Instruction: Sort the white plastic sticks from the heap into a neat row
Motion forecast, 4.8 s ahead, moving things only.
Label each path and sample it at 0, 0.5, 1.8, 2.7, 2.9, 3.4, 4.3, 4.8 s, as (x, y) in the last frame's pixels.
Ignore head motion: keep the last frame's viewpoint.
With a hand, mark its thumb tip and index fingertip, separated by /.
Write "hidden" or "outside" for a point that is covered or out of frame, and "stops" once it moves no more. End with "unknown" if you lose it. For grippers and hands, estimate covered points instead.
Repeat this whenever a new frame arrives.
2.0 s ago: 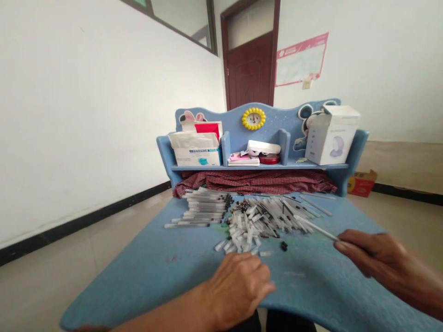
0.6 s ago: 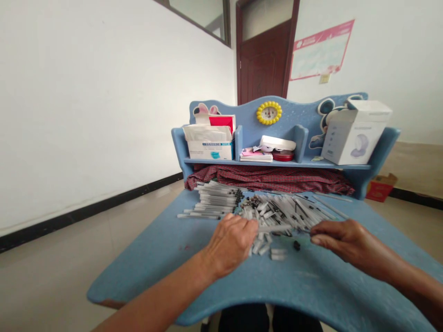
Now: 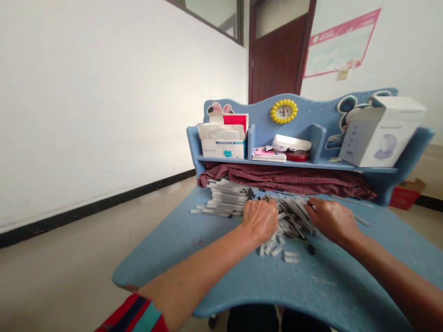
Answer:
translucent white pen barrel: (211, 212) (211, 212) (206, 209) (290, 220) (288, 221) (289, 221) stops
left hand: (276, 213)/(270, 211) (249, 204)/(243, 204) (222, 209)/(224, 210) (283, 230)/(281, 230) (282, 230)/(281, 229) (282, 229)/(281, 229) (284, 231)/(282, 231) (282, 234)/(281, 237)
right hand: (308, 205)/(309, 210) (310, 211)/(312, 214) (308, 213)/(307, 217) (298, 227)/(300, 236) (297, 227)/(304, 239) (297, 225)/(303, 237) (295, 225)/(305, 242) (300, 230)/(304, 233)

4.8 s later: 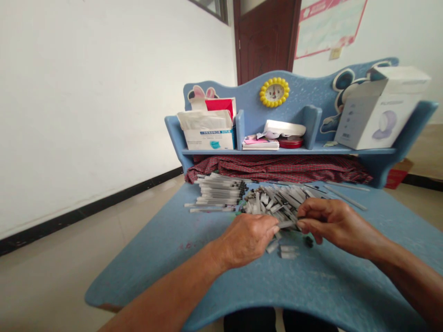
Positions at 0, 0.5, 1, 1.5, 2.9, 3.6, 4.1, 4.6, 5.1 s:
translucent white pen barrel: (284, 224) (284, 225) (284, 223) (285, 225) (274, 212) (282, 214) (292, 245) (321, 207) (303, 197)
short clear pen cap: hidden hidden hidden hidden hidden hidden (266, 242) (282, 280) (290, 253)
left hand: (277, 231)/(276, 234) (278, 232)/(274, 238) (276, 230)/(274, 232) (275, 231)/(273, 233) (267, 219)/(266, 220) (265, 218)/(261, 220) (277, 256)/(256, 264) (277, 285)/(264, 290) (290, 267)/(282, 261)
right hand: (296, 226)/(301, 228) (291, 227)/(294, 224) (304, 202)/(304, 204) (303, 205)/(303, 205) (302, 206)/(310, 209) (302, 218)/(300, 222) (318, 259)/(343, 278) (343, 218)/(344, 224) (313, 205)/(315, 205)

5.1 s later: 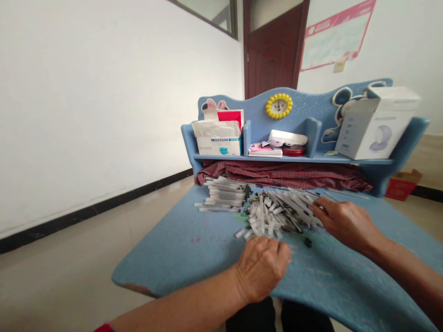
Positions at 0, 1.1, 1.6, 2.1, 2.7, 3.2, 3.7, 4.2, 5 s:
translucent white pen barrel: hidden (208, 205) (208, 205) (203, 208) (271, 206) (288, 203) (281, 213) (283, 214) (288, 212)
left hand: (289, 262)/(282, 255) (223, 225)/(226, 222) (223, 210)/(230, 204) (221, 210)/(223, 214) (258, 216)/(258, 216) (279, 219)/(282, 212) (276, 229)/(281, 222) (277, 228)/(274, 227) (276, 228)/(275, 229)
right hand: (312, 208)/(314, 208) (303, 203)/(315, 211) (305, 203)/(316, 208) (305, 203)/(315, 209) (294, 217)/(292, 217) (297, 207)/(307, 229) (294, 222)/(298, 232) (293, 222)/(297, 229) (292, 222)/(296, 226)

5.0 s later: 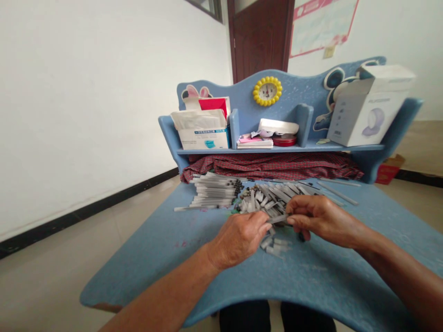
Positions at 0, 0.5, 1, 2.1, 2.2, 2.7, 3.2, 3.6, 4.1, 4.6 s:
translucent white pen barrel: (276, 219) (282, 215) (291, 213) (294, 215) (296, 216) (295, 214) (273, 215) (254, 226) stops
thin black pen refill: hidden hidden hidden hidden hidden (293, 211) (307, 190) (298, 196) (294, 199) (294, 199)
left hand: (267, 227)/(266, 228) (269, 227)/(266, 228) (269, 225)/(268, 225) (270, 226)/(266, 241) (270, 226)/(266, 240) (268, 226)/(265, 237) (255, 212)/(253, 221) (256, 215)/(254, 225) (257, 218)/(256, 226) (257, 219)/(256, 226)
right hand: (285, 220)/(289, 224) (284, 214)/(298, 227) (284, 214)/(297, 226) (290, 220)/(295, 219) (289, 217)/(294, 216) (293, 211)/(297, 206) (330, 180)/(336, 175) (315, 205)/(316, 202) (317, 215)/(317, 212) (315, 210)/(315, 211)

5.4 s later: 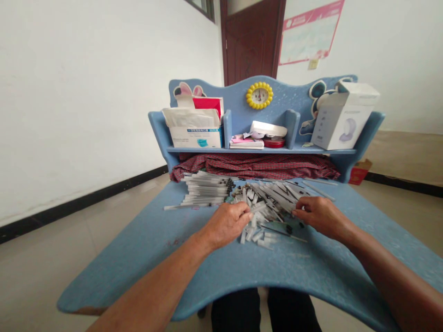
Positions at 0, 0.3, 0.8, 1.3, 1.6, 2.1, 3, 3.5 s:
translucent white pen barrel: (257, 208) (261, 212) (265, 222) (277, 220) (292, 238) (295, 220) (298, 199) (281, 195)
short clear pen cap: hidden hidden hidden hidden (271, 237) (203, 233) (286, 239) hidden
left hand: (251, 216)/(250, 222) (254, 219)/(253, 223) (261, 230)/(259, 229) (261, 224)/(256, 231) (270, 244)/(254, 250) (213, 244)/(205, 258) (285, 247)/(278, 242) (294, 272)/(287, 264)
right hand: (294, 210)/(298, 216) (291, 206)/(294, 214) (271, 224)/(276, 230) (294, 224)/(303, 231) (314, 244)/(333, 259) unknown

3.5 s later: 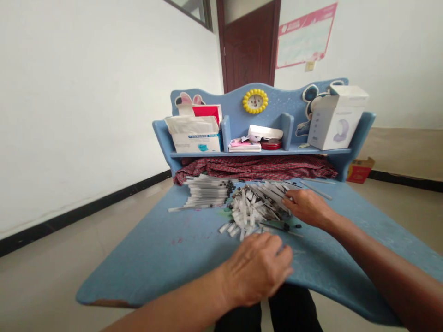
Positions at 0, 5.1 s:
left hand: (288, 265)/(282, 258) (227, 200)/(228, 198)

